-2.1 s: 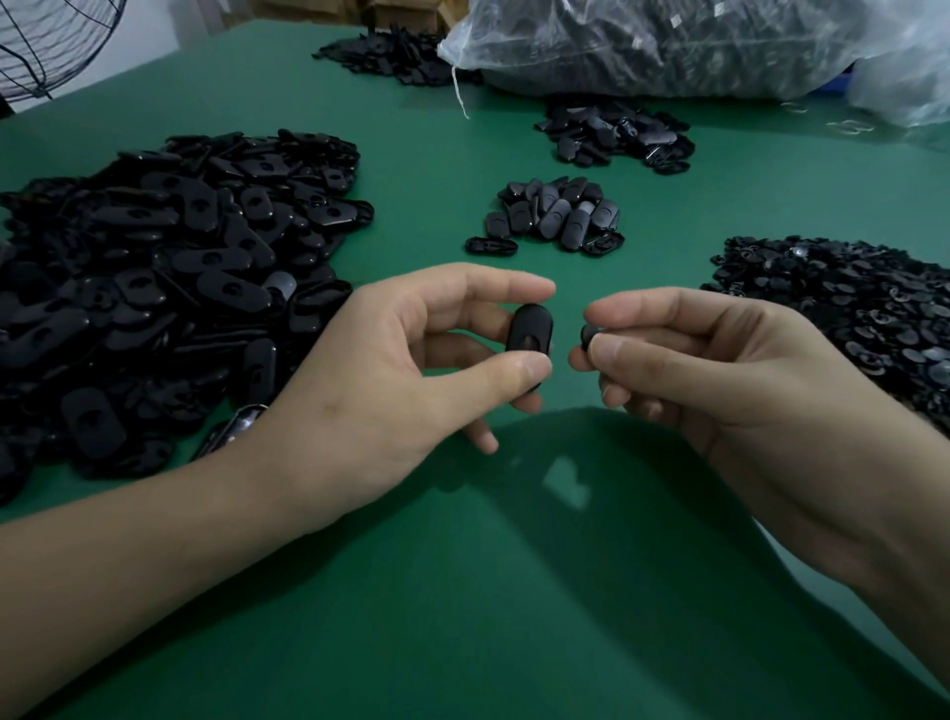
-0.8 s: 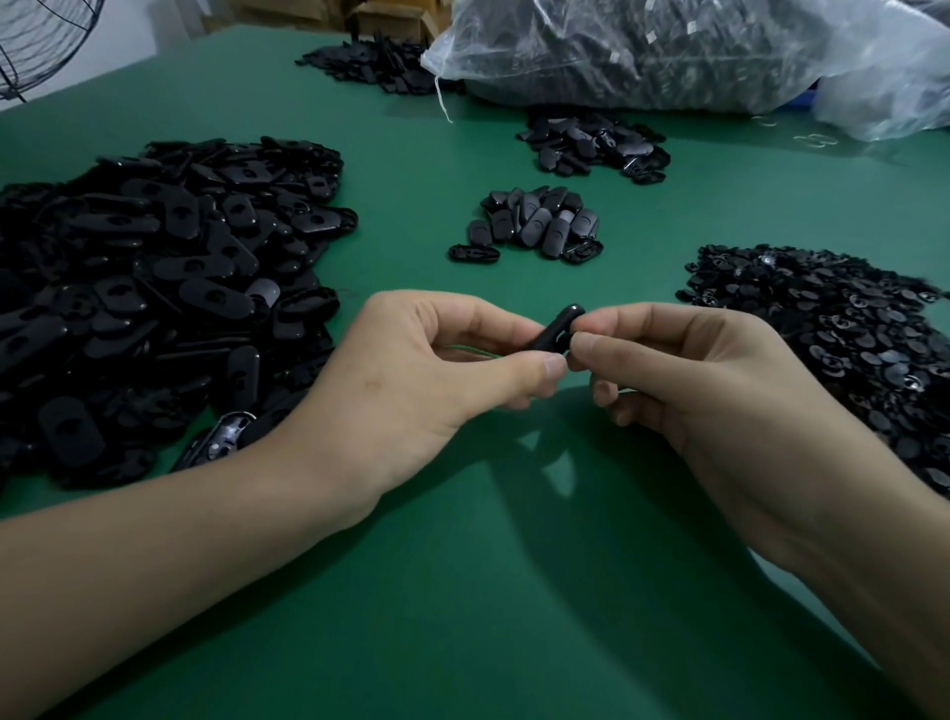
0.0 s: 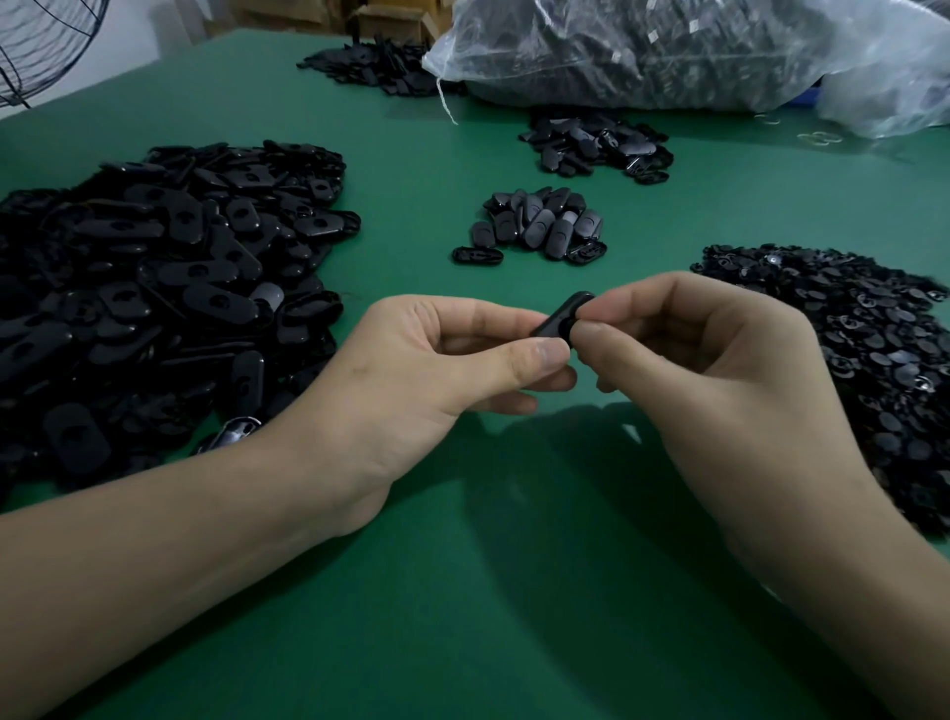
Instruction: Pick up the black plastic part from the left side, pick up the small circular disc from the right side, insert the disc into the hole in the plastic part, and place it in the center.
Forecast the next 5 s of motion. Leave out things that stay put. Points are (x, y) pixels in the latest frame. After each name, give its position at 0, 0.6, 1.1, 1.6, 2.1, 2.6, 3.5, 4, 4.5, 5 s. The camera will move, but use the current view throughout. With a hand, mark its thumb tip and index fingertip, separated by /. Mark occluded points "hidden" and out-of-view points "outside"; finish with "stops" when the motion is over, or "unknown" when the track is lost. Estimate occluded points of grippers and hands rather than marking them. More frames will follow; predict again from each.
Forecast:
black oval plastic part: (561, 318) (549, 301) (563, 303) (575, 308) (569, 327) (562, 320) (551, 225) (533, 204) stops
black oval plastic part: (477, 255) (477, 255) (477, 255) (477, 255) (477, 255) (477, 255) (477, 255) (477, 255) (484, 264) (528, 284)
left hand: (555, 356)/(566, 339) (535, 322)/(551, 322) (544, 330)/(553, 326) (555, 330)/(568, 316) (549, 314)/(557, 308) (540, 325)/(555, 320) (571, 271)/(571, 202) (551, 168)/(536, 150) (474, 265)/(475, 260) (501, 276)/(516, 297)
right hand: (578, 331)/(581, 334) (584, 344)/(550, 315) (575, 332)/(579, 317) (582, 346)/(576, 337) (597, 366)/(585, 340) (571, 344)/(587, 358) (615, 327)/(631, 343) (594, 369)/(614, 377) (613, 353)/(611, 357) (661, 338)/(667, 332)

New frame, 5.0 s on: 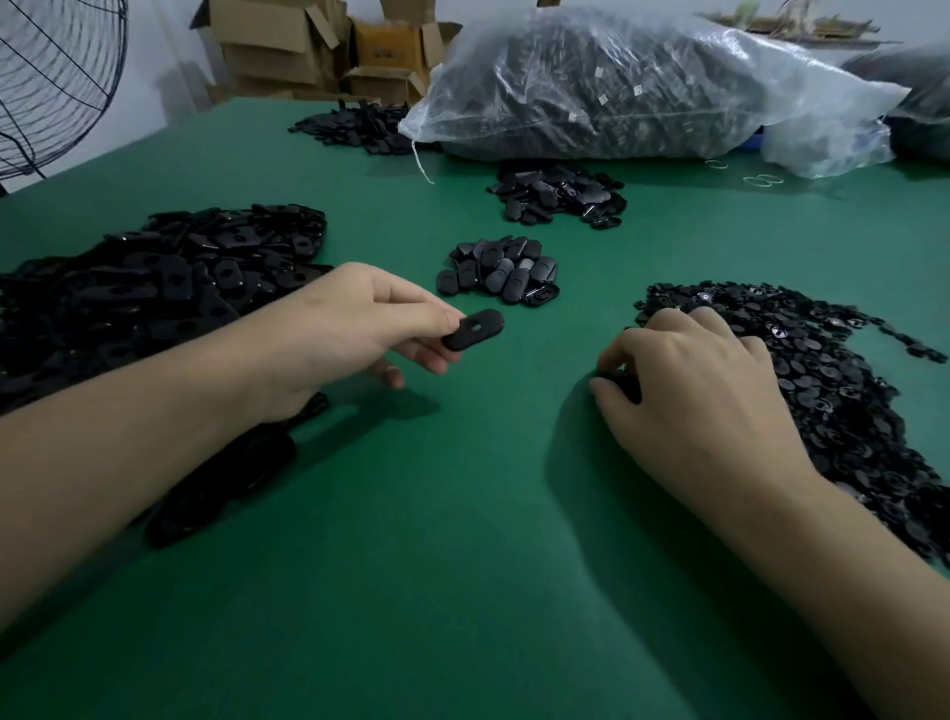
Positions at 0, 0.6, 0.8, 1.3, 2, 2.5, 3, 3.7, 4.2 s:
black oval plastic part: (473, 330) (498, 408) (500, 402) (500, 404) (501, 403) (494, 363) (497, 356) (504, 369) (503, 371)
small black round disc: hidden hidden hidden hidden (582, 389) (528, 366) (529, 359) (516, 372) (513, 374)
left hand: (452, 323)/(466, 340) (494, 418)/(513, 388) (492, 415)/(510, 389) (493, 415)/(510, 391) (495, 415)/(512, 390) (478, 384)/(498, 353) (481, 382)/(498, 359) (498, 393)/(504, 380) (501, 395)/(510, 383)
right hand: (598, 371)/(606, 366) (595, 380)/(598, 378) (582, 376)/(583, 373) (588, 378)/(586, 375) (585, 377)/(572, 370) (548, 381)/(521, 367) (548, 380)/(528, 354) (520, 384)/(524, 386) (520, 380)/(510, 375)

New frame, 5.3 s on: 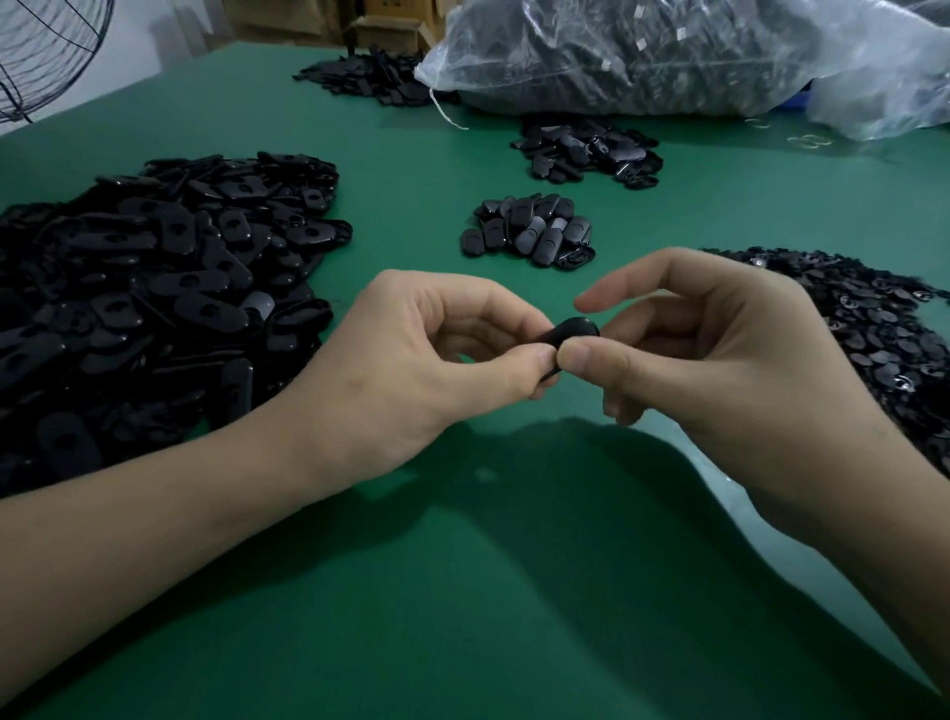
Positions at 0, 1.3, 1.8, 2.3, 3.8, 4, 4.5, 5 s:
black oval plastic part: (566, 336) (554, 326) (553, 338) (553, 347) (535, 203) (524, 213) stops
left hand: (544, 363)/(554, 361) (529, 308)/(527, 312) unknown
right hand: (579, 359)/(581, 314) (559, 373)/(556, 327) (567, 376)/(551, 337) (561, 388)/(560, 353) (612, 350)/(604, 335) (618, 353)/(607, 344) (623, 353)/(630, 353) (610, 349)/(620, 354)

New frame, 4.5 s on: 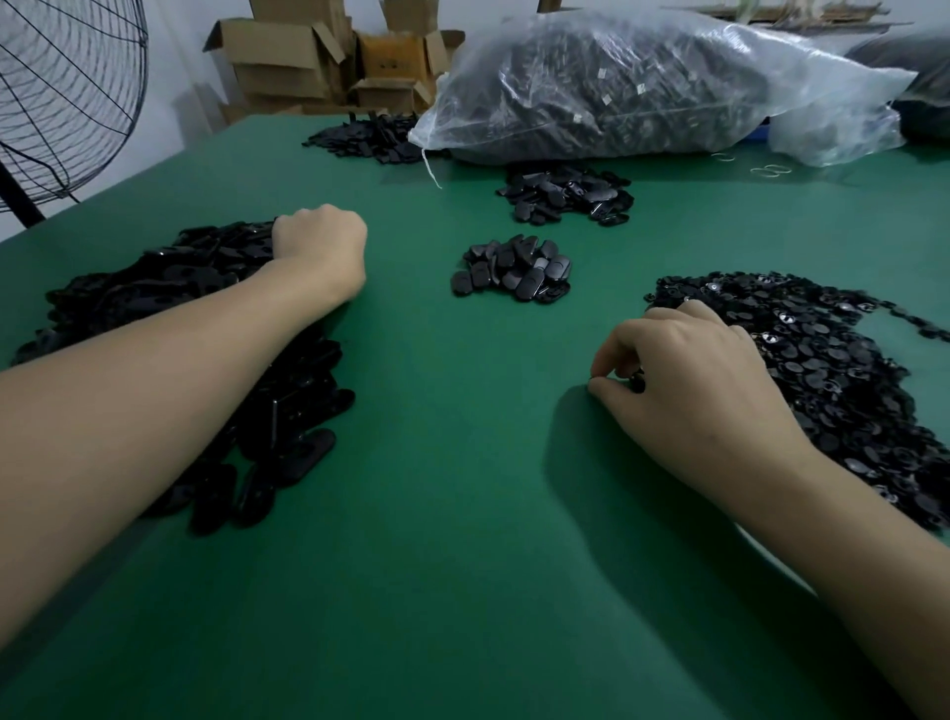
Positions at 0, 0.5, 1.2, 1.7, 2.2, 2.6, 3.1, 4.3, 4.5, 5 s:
black oval plastic part: hidden hidden (488, 351) (509, 367) (505, 356) (510, 374) (499, 352) (521, 349) (504, 321) (501, 352)
small black round disc: hidden hidden (550, 355) (543, 361) (531, 358) (527, 365) stops
left hand: (340, 258)/(344, 261) (337, 270)/(358, 243) (493, 347)/(496, 328) (501, 396)/(504, 349) (506, 389)/(503, 367) (498, 376)/(518, 347) (481, 349)/(493, 358) (501, 382)/(508, 360) (486, 361)/(490, 348) (495, 377)/(482, 389)
right hand: (590, 372)/(596, 372) (575, 370)/(582, 373) (551, 370)/(548, 344) (553, 380)/(543, 360) (547, 377)/(530, 351) (543, 382)/(528, 358) (528, 390)/(517, 372) (527, 379)/(530, 373) stops

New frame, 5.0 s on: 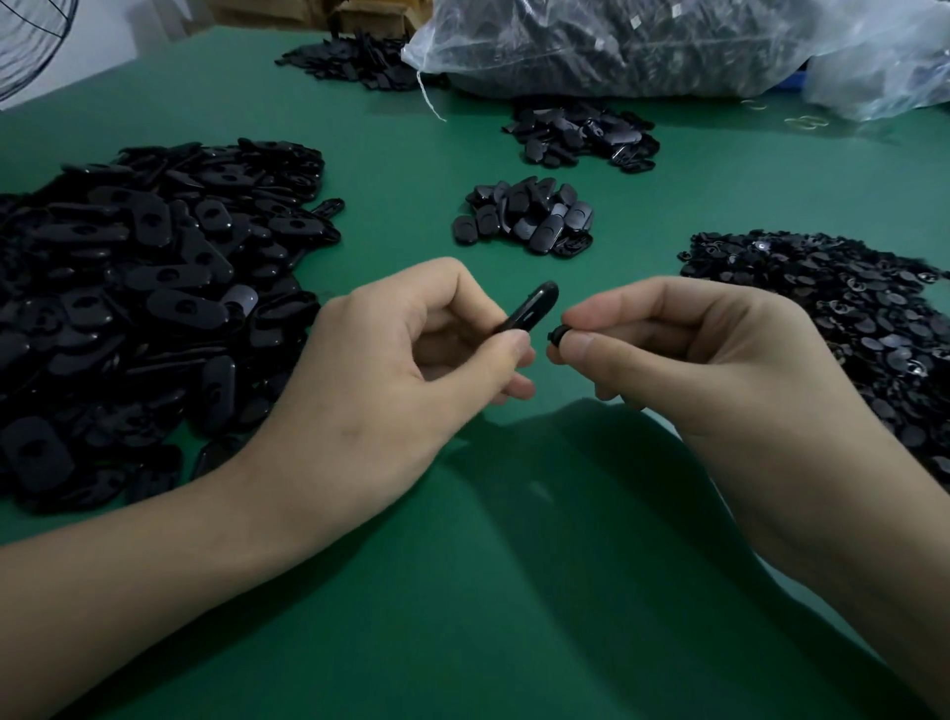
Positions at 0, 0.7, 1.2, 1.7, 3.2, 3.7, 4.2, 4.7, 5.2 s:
black oval plastic part: (525, 312) (549, 328) (552, 326) (556, 319) (555, 313) (558, 336) (555, 321) (547, 315) (563, 303)
left hand: (517, 344)/(499, 359) (541, 367)/(548, 344) (545, 367)/(551, 345) (545, 364)/(559, 351) (539, 327)/(551, 311) unknown
right hand: (575, 353)/(567, 338) (559, 353)/(570, 344) (561, 346)/(570, 341) (559, 342)/(568, 358) (573, 362)/(564, 343) (571, 381)/(575, 341) (571, 360)/(588, 346) (559, 326)/(569, 358) (577, 319)/(569, 353)

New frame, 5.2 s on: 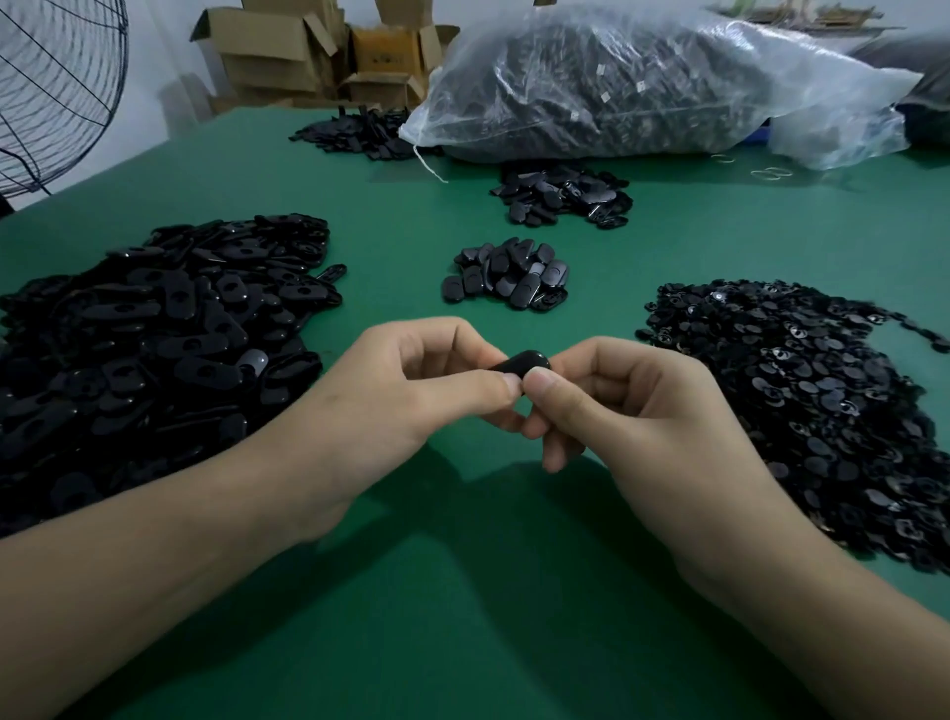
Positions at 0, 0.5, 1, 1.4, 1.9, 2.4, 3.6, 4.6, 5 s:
black oval plastic part: (520, 365) (516, 269) (498, 251) stops
black oval plastic part: (331, 273) (331, 273) (331, 273) (347, 264) (367, 252) (481, 327) (502, 392) (484, 373) (505, 374)
small black round disc: hidden hidden hidden hidden hidden hidden (559, 375) (552, 372) (536, 375)
left hand: (517, 388)/(514, 387) (532, 306)/(537, 252) (490, 227)/(462, 221) (331, 267)/(324, 270) (365, 243)/(371, 240) (467, 331)/(503, 311) (498, 404)/(504, 372) (484, 380)/(493, 330) (511, 412)/(530, 322)
right hand: (533, 377)/(530, 406) (589, 329)/(559, 342) (616, 316)/(599, 321) (643, 323)/(625, 324) (633, 374)/(637, 380) (638, 353)/(639, 375) (569, 383)/(567, 368) (565, 386)/(528, 352) (552, 394)/(542, 373)

